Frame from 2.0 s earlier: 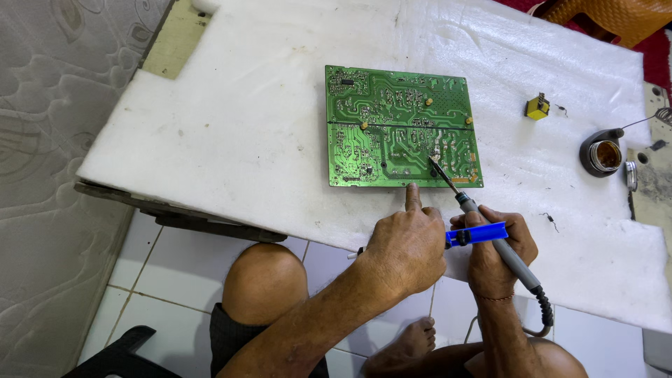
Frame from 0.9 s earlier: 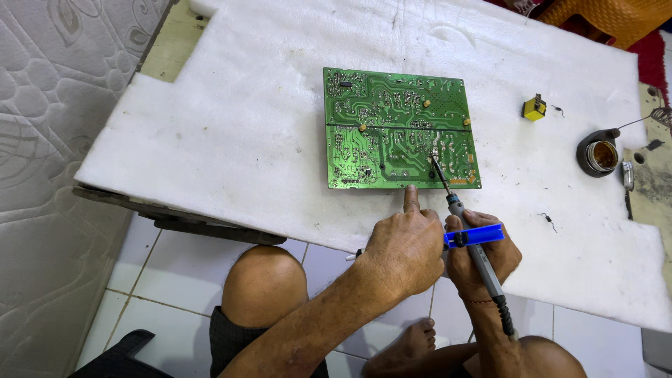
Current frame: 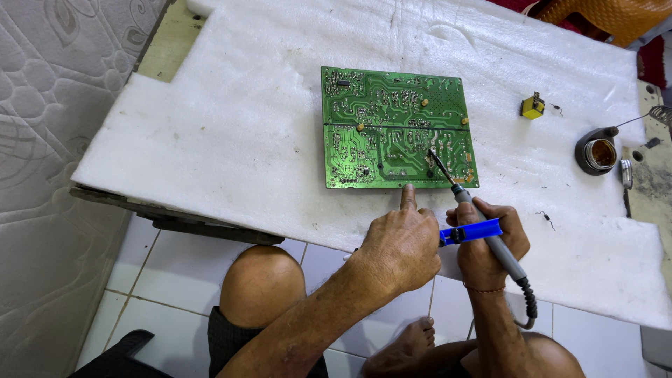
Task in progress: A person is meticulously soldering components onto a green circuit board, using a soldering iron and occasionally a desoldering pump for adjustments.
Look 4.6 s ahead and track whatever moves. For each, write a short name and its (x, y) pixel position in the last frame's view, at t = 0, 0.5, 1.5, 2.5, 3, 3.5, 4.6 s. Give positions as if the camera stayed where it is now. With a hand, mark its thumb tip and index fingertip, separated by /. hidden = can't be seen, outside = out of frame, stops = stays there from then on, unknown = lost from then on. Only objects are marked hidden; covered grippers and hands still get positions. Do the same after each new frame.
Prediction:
gray soldering iron: (483, 227) (498, 222) (496, 229) (473, 240) (476, 241) (476, 241) (472, 236)
right hand: (464, 203)/(471, 204) (480, 201)/(486, 204) (476, 207)/(483, 210) (455, 217)/(468, 222) (460, 216)/(471, 222) (459, 217)/(470, 222) (452, 209)/(465, 212)

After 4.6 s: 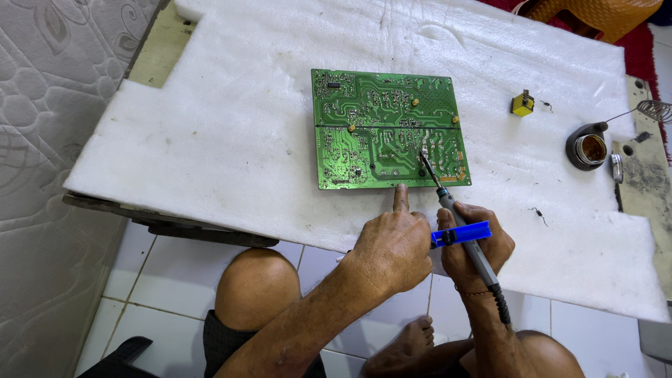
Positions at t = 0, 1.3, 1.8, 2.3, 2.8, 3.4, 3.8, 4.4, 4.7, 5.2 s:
gray soldering iron: (464, 233) (477, 232) (454, 232) (457, 230) (477, 227) (498, 222) (504, 218) (506, 233) (482, 217) (459, 199)
blue desoldering pump: (438, 239) (437, 240) (437, 240) (435, 237) (435, 238) (436, 238) (456, 243) (455, 225) (432, 210) (411, 195)
left hand: (416, 252)/(408, 230) (415, 253)/(409, 232) (415, 252)/(409, 229) (412, 252)/(408, 230) (414, 250)/(408, 231) (413, 249)/(409, 230) (445, 252)/(438, 235) (501, 214)/(486, 245) (481, 191)/(472, 212) (459, 172)/(452, 190)
right hand: (443, 207)/(456, 210) (454, 208)/(464, 208) (435, 209)/(447, 216) (437, 209)/(451, 214) (450, 206)/(459, 206) (479, 202)/(484, 204) (487, 202)/(498, 202) (484, 223)/(505, 218) (458, 254)/(494, 203) (439, 248)/(494, 208)

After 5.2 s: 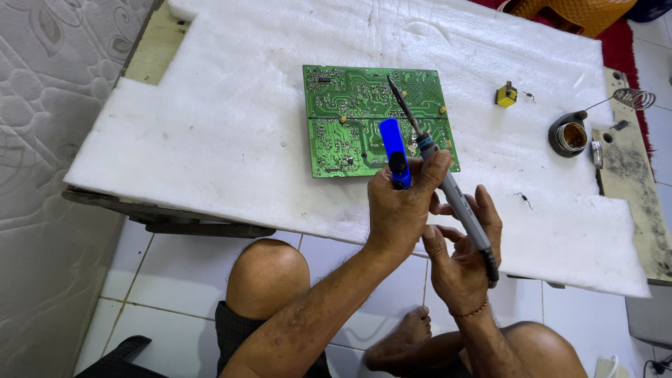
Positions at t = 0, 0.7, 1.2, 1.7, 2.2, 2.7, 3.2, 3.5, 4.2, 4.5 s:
gray soldering iron: (446, 181) (463, 205) (577, 176) (535, 175) (517, 181) (494, 193) (489, 195) (482, 202) (479, 204) (473, 210)
blue desoldering pump: (401, 178) (419, 190) (497, 255) (509, 272) (461, 236) (450, 242) (448, 240) (445, 237) stops
left hand: (445, 155)/(440, 173) (467, 172)/(454, 197) (548, 271)/(494, 267) (534, 287)/(502, 274) (446, 240)/(447, 239) (431, 247)/(429, 197) (423, 250)/(421, 195) (427, 243)/(419, 204) stops
right hand: (429, 230)/(480, 191) (454, 223)/(472, 215) (618, 168)/(592, 174) (531, 162)/(537, 167) (501, 169)/(513, 171) (479, 177)/(489, 181) (472, 180)/(481, 183) (463, 184)/(473, 189) (460, 186)/(469, 192) (454, 188)/(467, 194)

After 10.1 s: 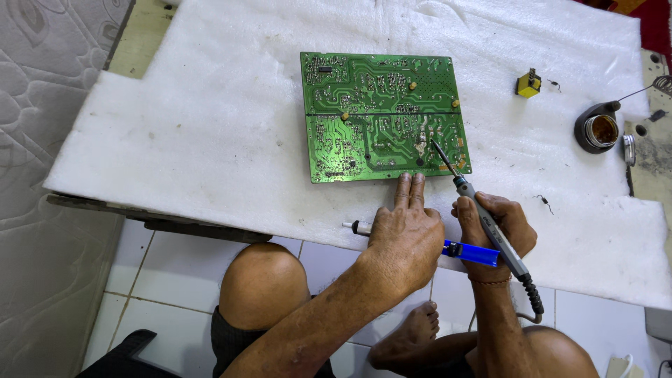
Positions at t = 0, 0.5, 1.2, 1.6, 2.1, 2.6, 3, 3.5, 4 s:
blue desoldering pump: (444, 248) (444, 246) (443, 247) (443, 247) (444, 248) (443, 248) (440, 242) (439, 236) (317, 136)
left hand: (426, 248)/(422, 217) (425, 248)/(422, 216) (427, 250)/(422, 217) (426, 249)/(422, 217) (427, 250)/(422, 217) (426, 250)/(421, 216) (425, 251)/(423, 218) (421, 241)/(424, 214) (333, 138)/(305, 142)

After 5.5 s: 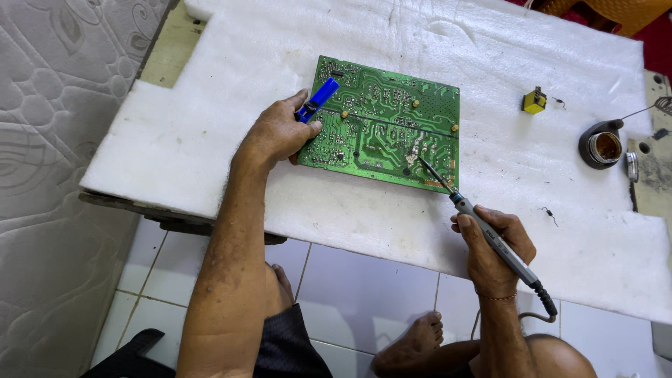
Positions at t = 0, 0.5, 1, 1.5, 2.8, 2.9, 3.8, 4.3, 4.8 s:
gray soldering iron: (486, 231) (491, 229) (495, 227) (506, 214) (491, 227) (487, 230) (483, 234) (482, 233) (474, 235)
right hand: (459, 217)/(474, 213) (468, 214)/(480, 211) (473, 210)/(483, 209) (490, 194)/(493, 201) (472, 209)/(480, 211) (464, 213)/(475, 215) (463, 214)/(471, 217) stops

